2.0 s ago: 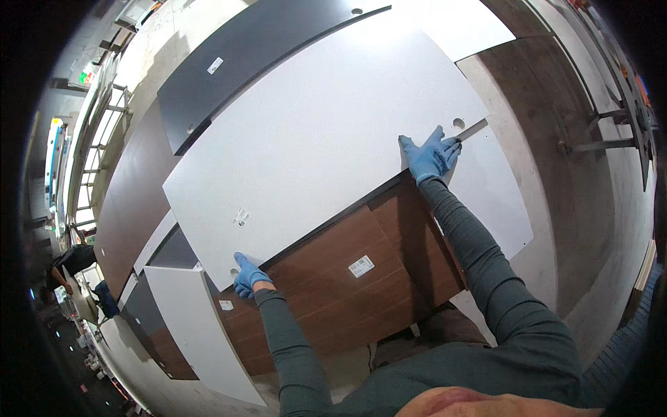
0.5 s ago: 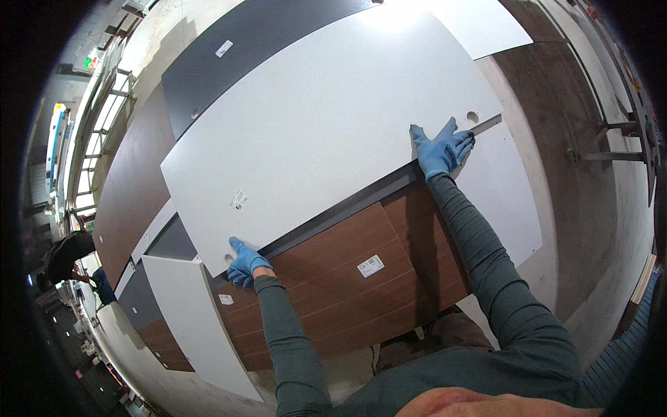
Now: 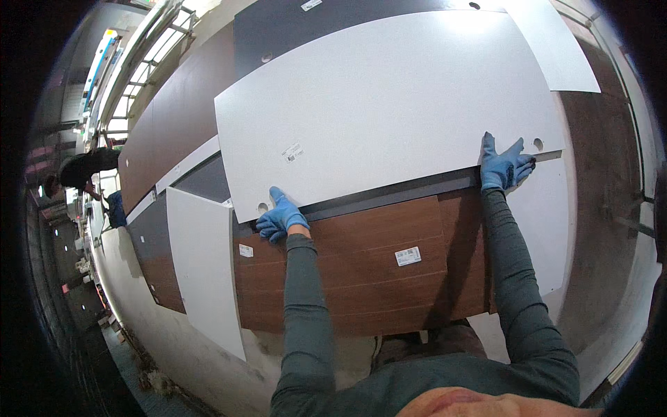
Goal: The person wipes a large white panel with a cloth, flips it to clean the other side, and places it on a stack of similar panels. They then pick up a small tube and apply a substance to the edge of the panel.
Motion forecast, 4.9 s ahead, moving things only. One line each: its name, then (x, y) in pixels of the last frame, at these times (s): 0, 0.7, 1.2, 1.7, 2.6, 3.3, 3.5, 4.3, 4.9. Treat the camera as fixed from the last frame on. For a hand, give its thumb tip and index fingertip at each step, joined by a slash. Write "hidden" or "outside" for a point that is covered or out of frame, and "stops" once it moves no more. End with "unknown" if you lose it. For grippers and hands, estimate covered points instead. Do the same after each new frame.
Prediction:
large white panel with two round corner holes: (375, 113) (382, 103) (409, 101) (407, 100) (382, 84) stops
left hand: (275, 188)/(260, 223) (268, 187)/(262, 224) (367, 181)/(335, 165) (408, 185)/(382, 162) (409, 183)/(381, 159) (409, 178)/(376, 155) (405, 175)/(374, 152) (502, 259)/(508, 225) (503, 263)/(509, 228)
right hand: (487, 137)/(525, 141) (480, 137)/(521, 140) (550, 142)/(564, 142) (553, 132)/(549, 135) (563, 164)/(560, 164) (554, 202)/(555, 200) (554, 201)/(557, 197) (552, 271)/(549, 267) (550, 272)/(550, 266)

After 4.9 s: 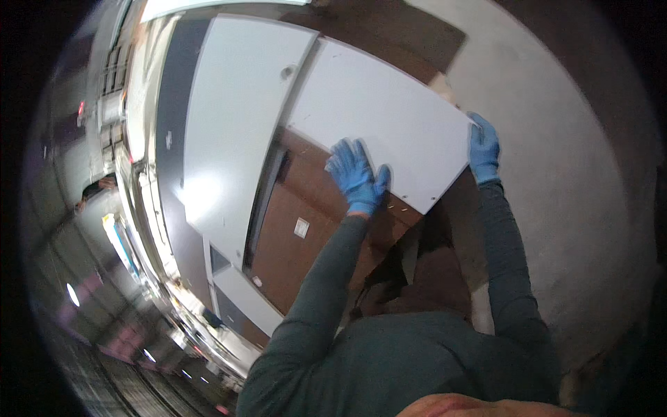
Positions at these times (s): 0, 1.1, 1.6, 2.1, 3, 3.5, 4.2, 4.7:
large white panel with one round hole and a label: (248, 300) (248, 300) (282, 293) (275, 304) (279, 304) (277, 306) (269, 343) (278, 380)
left hand: (386, 166)/(354, 140) (326, 363)/(334, 364) (322, 348)/(330, 347) (324, 352)/(335, 346) (332, 346)/(340, 347) (338, 343)/(337, 344) (324, 365)/(324, 363) (319, 401)/(324, 399)
right hand: (472, 124)/(472, 115) (314, 332)/(314, 327) (283, 306)/(288, 301) (277, 299)/(281, 293) (269, 292)/(276, 286) (244, 285)/(252, 272) (236, 333)/(238, 317) (255, 360)/(255, 352)

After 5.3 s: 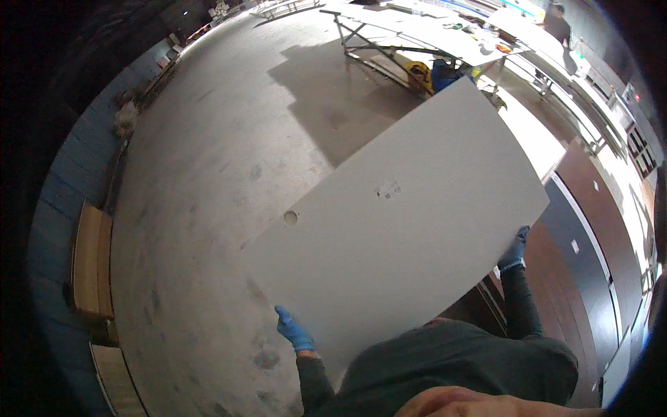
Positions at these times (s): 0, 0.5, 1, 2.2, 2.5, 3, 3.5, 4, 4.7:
large white panel with one round hole and a label: (406, 229) (338, 135) (315, 78) (318, 32) (321, 26) (330, 19) (333, 17) (337, 14) (333, 12)
left hand: (274, 303)/(289, 313) (238, 164)/(244, 176) (242, 104)/(249, 108) (276, 43)/(278, 46) (282, 33)/(282, 37) (298, 19)/(298, 23) (312, 13)/(311, 18) (323, 9)/(321, 14) (308, 16)/(309, 19)
right hand: (526, 226)/(510, 216) (449, 146)/(437, 143) (394, 74)/(390, 79) (358, 26)/(357, 31) (354, 21)/(355, 28) (356, 19)/(358, 24) (349, 18)/(353, 23) (344, 15)/(344, 20) (343, 15)/(341, 19)

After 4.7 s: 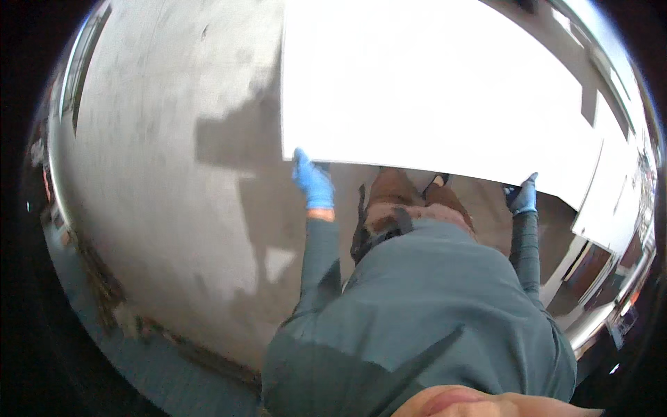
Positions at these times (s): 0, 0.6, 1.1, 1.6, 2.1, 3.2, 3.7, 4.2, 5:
large white panel with one round hole and a label: (432, 83) (454, 77) (494, 78) stops
clear plastic bag of tubes: (644, 151) (644, 151) (644, 151) (644, 151) (644, 151) (644, 151) (637, 138) (637, 139) (639, 143)
left hand: (295, 151)/(303, 145) (284, 125)/(280, 133) (542, 160)/(545, 138) (593, 216)/(602, 203) (588, 206)/(594, 192) (627, 192)/(629, 182) stops
right hand: (533, 170)/(513, 165) (513, 163)/(494, 171) (558, 210)/(551, 211) (568, 255)/(567, 252) (595, 258)/(591, 256) (651, 162)/(651, 157) (645, 152)/(644, 152) (645, 152)/(644, 147) (648, 158)/(650, 155)

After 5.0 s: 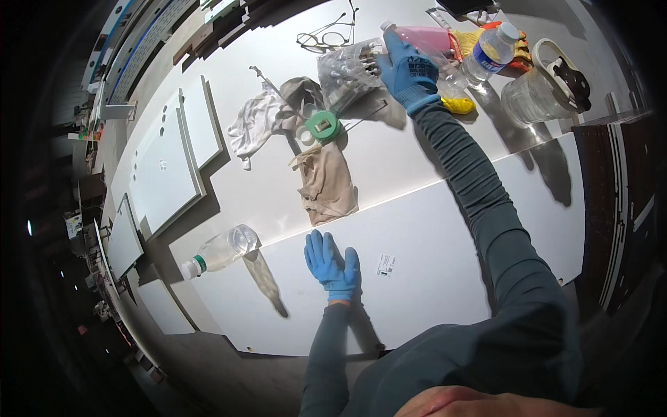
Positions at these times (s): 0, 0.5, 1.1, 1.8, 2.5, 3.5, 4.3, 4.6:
clear plastic bag of tubes: (349, 73) (347, 73) (345, 72) (349, 78) (356, 81) (351, 80) (357, 75) (384, 117)
right hand: (379, 57)/(382, 36) (384, 52)/(387, 43) (378, 51)/(377, 44) (382, 93)/(377, 85) (392, 83)/(392, 79) (378, 79)/(380, 80) (376, 96)/(371, 88) (420, 140)/(406, 129)

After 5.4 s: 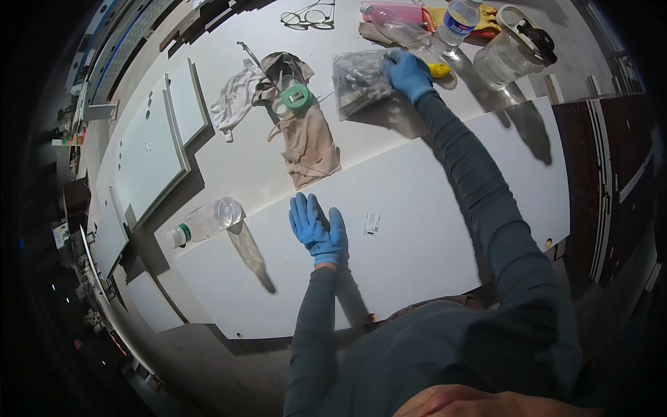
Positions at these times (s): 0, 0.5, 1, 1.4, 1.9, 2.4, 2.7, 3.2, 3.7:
clear plastic bag of tubes: (362, 81) (345, 62) (350, 61) (350, 61) (350, 61) (350, 61) (350, 61) (350, 61) hidden
small white squeeze tube: hidden (375, 14) (364, 109) (338, 264) (296, 348) (257, 383) (241, 385) (203, 375) (178, 365)
left hand: (333, 211)/(312, 196) (333, 211)/(312, 196) (333, 207)/(312, 194) (333, 272)/(329, 249) (284, 352)/(288, 335) (253, 395)/(249, 379) (232, 403)/(227, 393) (206, 382)/(205, 378) (185, 370)/(184, 367)
right hand: (378, 60)/(384, 59) outside (396, 82)/(386, 82) (327, 261)/(338, 257) (296, 347)/(281, 341) (276, 383)/(269, 375) (249, 390)/(246, 383) (200, 374)/(201, 370) (180, 374)/(179, 368)

